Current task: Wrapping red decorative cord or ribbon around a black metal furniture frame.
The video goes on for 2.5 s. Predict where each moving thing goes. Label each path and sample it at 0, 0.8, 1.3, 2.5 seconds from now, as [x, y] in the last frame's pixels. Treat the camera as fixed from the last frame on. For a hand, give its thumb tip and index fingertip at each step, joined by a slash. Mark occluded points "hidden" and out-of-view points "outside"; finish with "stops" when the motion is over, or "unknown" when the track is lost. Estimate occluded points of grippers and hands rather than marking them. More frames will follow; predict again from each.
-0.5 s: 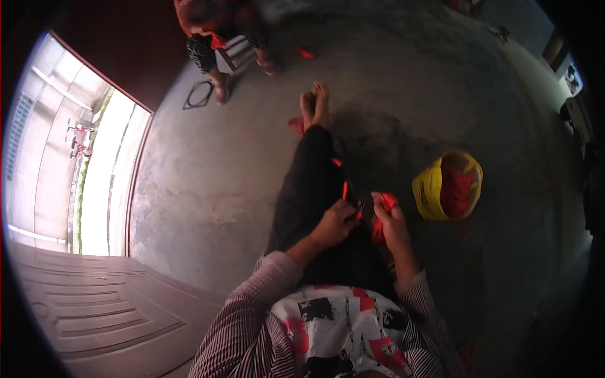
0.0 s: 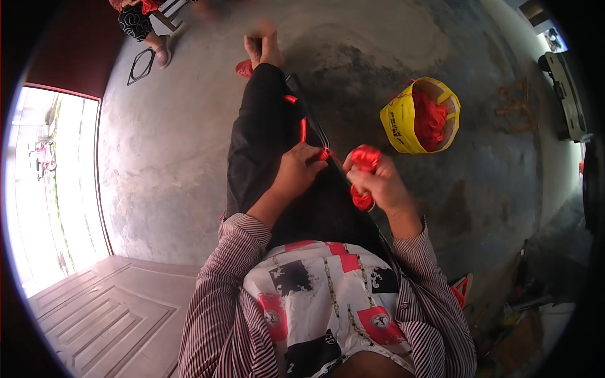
red ribbon bundle: [363, 175] [316, 157] [414, 125] [324, 185]
left hand: [323, 166]/[320, 152] [313, 139]/[315, 144] [314, 120]/[317, 133] [314, 172]/[310, 163]
right hand: [350, 173]/[347, 169] [326, 156]/[321, 142] [426, 117]/[414, 116] [321, 169]/[312, 185]

